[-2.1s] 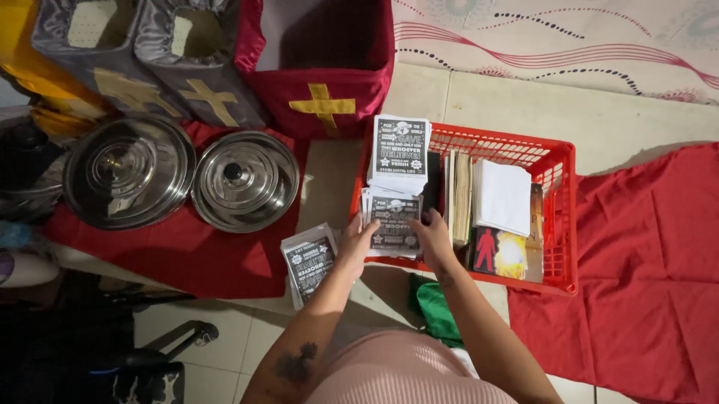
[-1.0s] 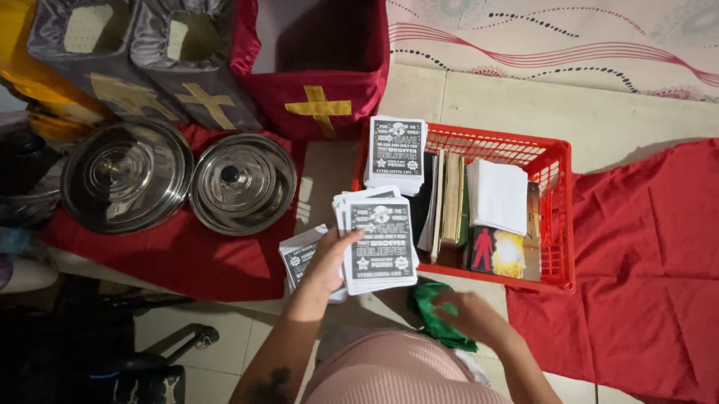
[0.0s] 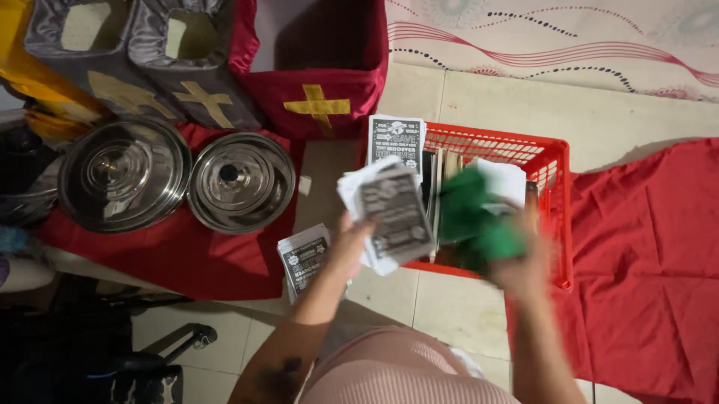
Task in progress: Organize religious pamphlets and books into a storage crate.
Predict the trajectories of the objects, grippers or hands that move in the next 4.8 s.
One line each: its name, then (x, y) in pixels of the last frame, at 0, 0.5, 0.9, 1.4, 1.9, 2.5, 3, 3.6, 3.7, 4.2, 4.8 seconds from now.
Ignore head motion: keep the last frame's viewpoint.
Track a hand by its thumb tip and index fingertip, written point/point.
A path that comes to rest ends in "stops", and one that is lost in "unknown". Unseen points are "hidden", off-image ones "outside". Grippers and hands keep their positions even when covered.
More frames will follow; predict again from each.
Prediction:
green cloth: (477, 221) (428, 207) (493, 216) (477, 223) (443, 309) (456, 305) stops
stack of black-and-white pamphlets: (390, 215) (408, 248) (435, 230) (423, 219) (363, 225) (406, 237) (386, 242) (392, 223) (394, 218) (318, 258) (311, 267)
left hand: (377, 219)/(379, 207) (415, 238)/(423, 228) (411, 230)/(419, 216) (412, 222)/(401, 202) (356, 223)/(348, 207) (395, 239)/(391, 222) (371, 249)/(360, 221) (367, 226)/(363, 206) (365, 223)/(364, 209) (300, 263)/(299, 249) (301, 277)/(281, 266)
right hand: (481, 245)/(492, 215) (427, 222)/(433, 185) (460, 211)/(459, 189) (454, 223)/(471, 228) (455, 305)/(438, 285) (419, 250)/(431, 219) (398, 252)/(400, 243) (403, 228)/(402, 218) (406, 229)/(404, 221) (341, 270)/(342, 247) (325, 292)/(326, 253)

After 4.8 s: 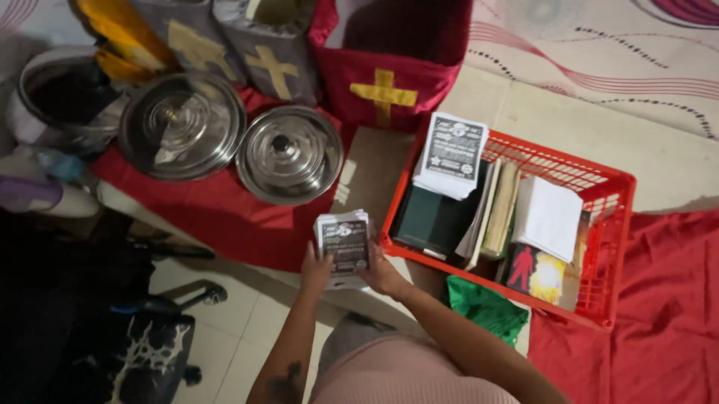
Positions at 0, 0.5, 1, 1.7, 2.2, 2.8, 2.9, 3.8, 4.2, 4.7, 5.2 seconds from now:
stack of black-and-white pamphlets: (344, 246) (337, 244) (334, 230) (382, 214) stops
stack of black-and-white pamphlets: (453, 151) (453, 151) (453, 151) (459, 145) (463, 141) (449, 176) (448, 178) (457, 166) (445, 193) (454, 194) (467, 208)
left hand: (332, 253)/(314, 239) (338, 250)/(331, 241) (334, 239)/(332, 233) (433, 146)/(424, 131) (449, 152)/(428, 130) (436, 189)/(435, 186) (439, 193)/(434, 188) (442, 163)/(435, 162) (440, 210)/(425, 189) (438, 216)/(425, 197) (449, 213)/(443, 179)
right hand: (356, 273)/(363, 235) (354, 268)/(358, 248) (353, 260)/(354, 246) (480, 171)/(481, 156) (472, 163)/(469, 159) (462, 203)/(463, 189) (461, 207)/(462, 192) (464, 183)/(481, 170) (453, 220)/(473, 202) (472, 217)/(483, 204) (490, 231)/(499, 213)

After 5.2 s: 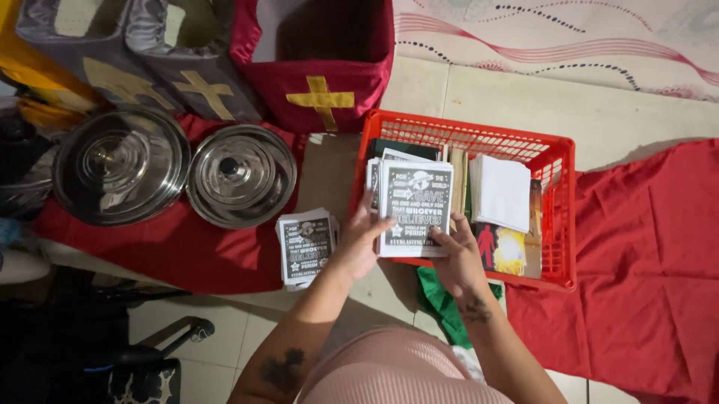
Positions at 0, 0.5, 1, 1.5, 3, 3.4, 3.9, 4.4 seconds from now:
green cloth: (447, 303) (456, 303) (462, 234) (425, 201) (457, 237) (447, 254) (446, 297) (434, 295)
stack of black-and-white pamphlets: (416, 208) (389, 213) (401, 210) (413, 244) (415, 224) (394, 230) (344, 221) (312, 237)
left hand: (392, 220)/(384, 186) (372, 227)/(376, 206) (392, 228)/(392, 201) (413, 250)/(416, 230) (410, 238)/(377, 199) (386, 228)/(384, 214) (334, 227)/(328, 209) (305, 239)/(294, 220)
right hand: (436, 229)/(443, 209) (454, 331)/(451, 287) (476, 270)/(467, 241) (424, 233)/(429, 204) (457, 237)/(456, 215) (445, 259)/(443, 239) (433, 324)/(429, 283) (340, 247)/(337, 218)

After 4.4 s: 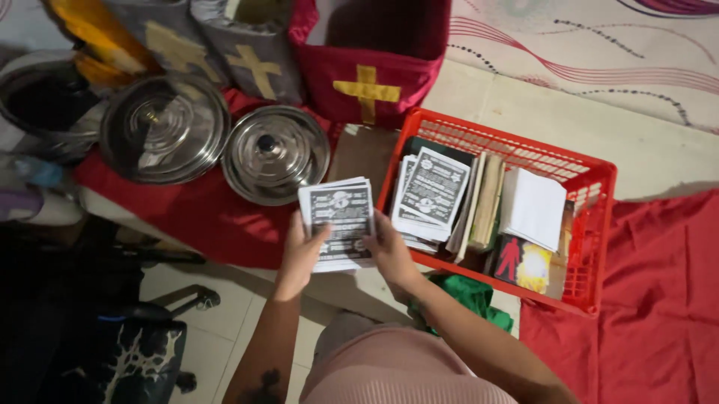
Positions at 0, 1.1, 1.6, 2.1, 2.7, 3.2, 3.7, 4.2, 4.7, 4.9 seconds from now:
stack of black-and-white pamphlets: (433, 189) (433, 189) (438, 182) (438, 188) (462, 173) (447, 185) (431, 192) (447, 180) (450, 190) (457, 191)
left hand: (332, 225)/(324, 205) (343, 206)/(338, 189) (425, 187)/(410, 168) (418, 196)/(412, 174) (429, 185)/(412, 151) (422, 190)/(414, 158) (416, 204)/(403, 175) (424, 186)/(410, 155) (424, 190)/(401, 167) (436, 197)/(443, 187)
right hand: (365, 238)/(366, 209) (418, 242)/(410, 224) (449, 199)/(456, 188) (450, 206)/(454, 195) (471, 194)/(483, 179) (454, 199)/(462, 180) (445, 204)/(462, 184) (469, 197)/(481, 174) (475, 203)/(476, 180) (487, 205)/(489, 180)

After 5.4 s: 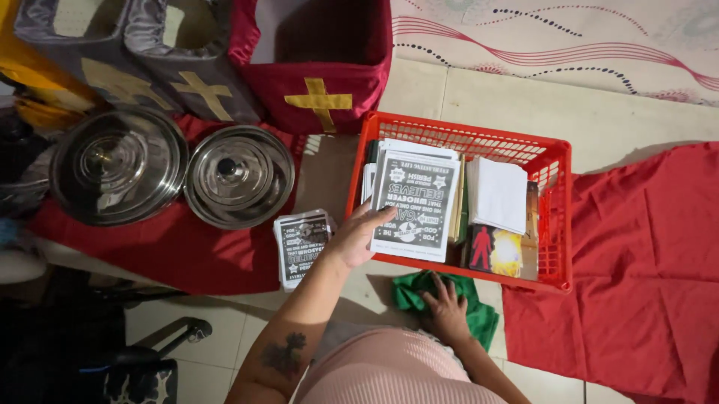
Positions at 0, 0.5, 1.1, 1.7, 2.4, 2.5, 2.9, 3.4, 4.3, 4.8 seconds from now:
green cloth: (446, 305) (466, 239) (437, 216) (420, 269) (430, 283) (439, 281) (491, 322) (456, 309) stops
stack of black-and-white pamphlets: (413, 202) (426, 194) (426, 187) (420, 201) (431, 201) (413, 187) (398, 189) (403, 194) (390, 204) (296, 247)
left hand: (391, 211)/(398, 199) (409, 215)/(416, 195) (399, 219)/(407, 205) (401, 208)/(391, 183) (411, 211)/(408, 185) (398, 200)/(395, 187) (385, 200)/(387, 188) (388, 206)/(387, 186) (373, 207)/(360, 176) (283, 251)/(267, 227)
right hand: (426, 319)/(420, 288) (473, 262)/(482, 239) (438, 250)/(429, 218) (443, 234)/(424, 225) (445, 241)/(428, 230) (453, 262)/(437, 238) (460, 320)/(443, 299) (456, 247)/(470, 213) (407, 216)/(408, 201) (324, 283)/(321, 246)

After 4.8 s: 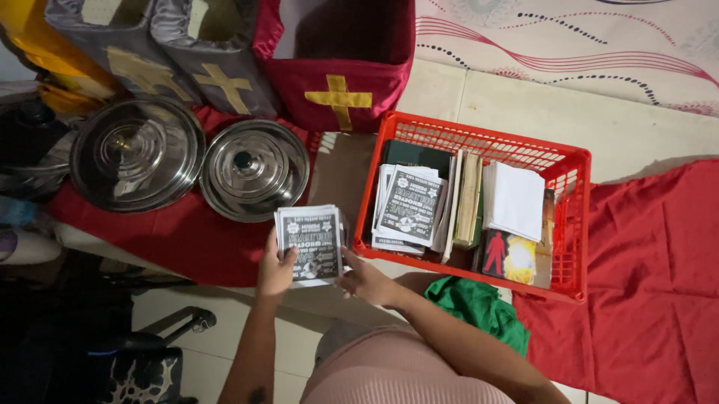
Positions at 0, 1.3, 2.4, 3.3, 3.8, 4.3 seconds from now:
green cloth: (481, 311) (481, 311) (481, 311) (481, 311) (481, 311) (466, 318)
stack of black-and-white pamphlets: (310, 245) (297, 255) (226, 261) stops
stack of black-and-white pamphlets: (410, 205) (410, 205) (410, 205) (404, 202) (393, 218) (314, 239)
left hand: (296, 248)/(281, 223) (298, 244)/(297, 242) (324, 226)/(331, 212) (390, 206)/(374, 185) (370, 227)/(374, 201) (294, 245)/(298, 227)
right hand: (338, 282)/(335, 245) (333, 279)/(329, 254) (411, 237)/(411, 223) (413, 213)/(433, 190) (406, 230)/(415, 207) (444, 324)/(461, 287)

